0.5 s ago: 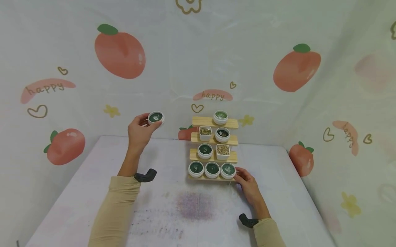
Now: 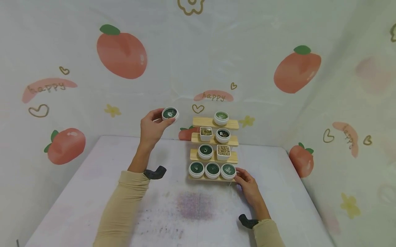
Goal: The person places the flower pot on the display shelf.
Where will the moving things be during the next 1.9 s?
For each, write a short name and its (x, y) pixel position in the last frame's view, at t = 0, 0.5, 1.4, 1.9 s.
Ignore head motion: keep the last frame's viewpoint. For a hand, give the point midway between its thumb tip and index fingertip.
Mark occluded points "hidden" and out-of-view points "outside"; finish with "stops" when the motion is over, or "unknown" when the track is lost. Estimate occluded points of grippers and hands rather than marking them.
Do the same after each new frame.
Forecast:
small round white flower pot with dark green top: (170, 115) (185, 112) (201, 114) (204, 115)
left hand: (167, 115) (183, 112) (199, 112) (201, 113)

